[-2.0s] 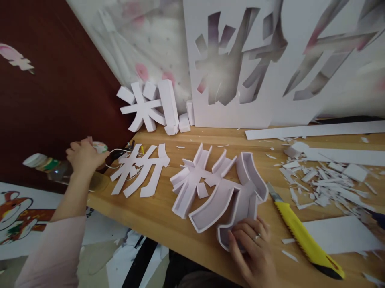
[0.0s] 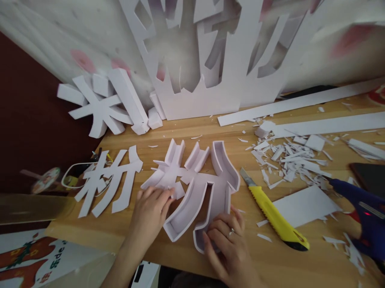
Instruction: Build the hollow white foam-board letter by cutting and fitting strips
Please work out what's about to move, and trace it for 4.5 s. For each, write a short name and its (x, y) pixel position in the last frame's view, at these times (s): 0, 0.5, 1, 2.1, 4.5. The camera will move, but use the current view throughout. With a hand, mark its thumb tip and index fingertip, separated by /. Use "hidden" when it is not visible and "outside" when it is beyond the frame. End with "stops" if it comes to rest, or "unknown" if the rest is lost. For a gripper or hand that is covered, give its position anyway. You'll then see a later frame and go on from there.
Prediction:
yellow utility knife: (273, 214) (273, 214) (273, 214) (273, 214) outside
left hand: (169, 197)/(174, 194) (169, 198)/(176, 192) (170, 197)/(177, 195) (170, 196)/(181, 197) (281, 226)/(279, 216)

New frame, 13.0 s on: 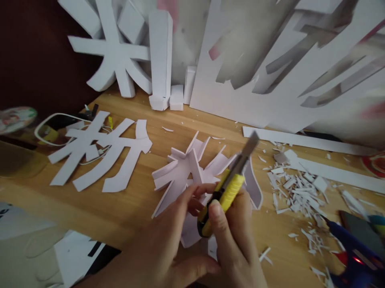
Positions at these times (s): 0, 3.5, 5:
right hand: (215, 203)/(209, 188) (201, 188)/(200, 192) (200, 189)/(200, 193)

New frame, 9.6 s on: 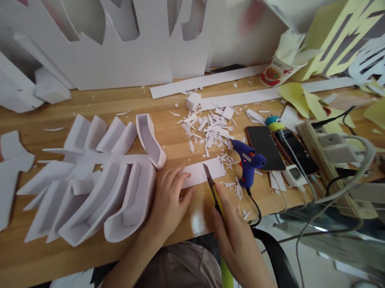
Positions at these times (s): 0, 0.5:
yellow utility knife: (217, 200) (206, 196)
right hand: (214, 213)/(212, 184) (210, 209)/(204, 183)

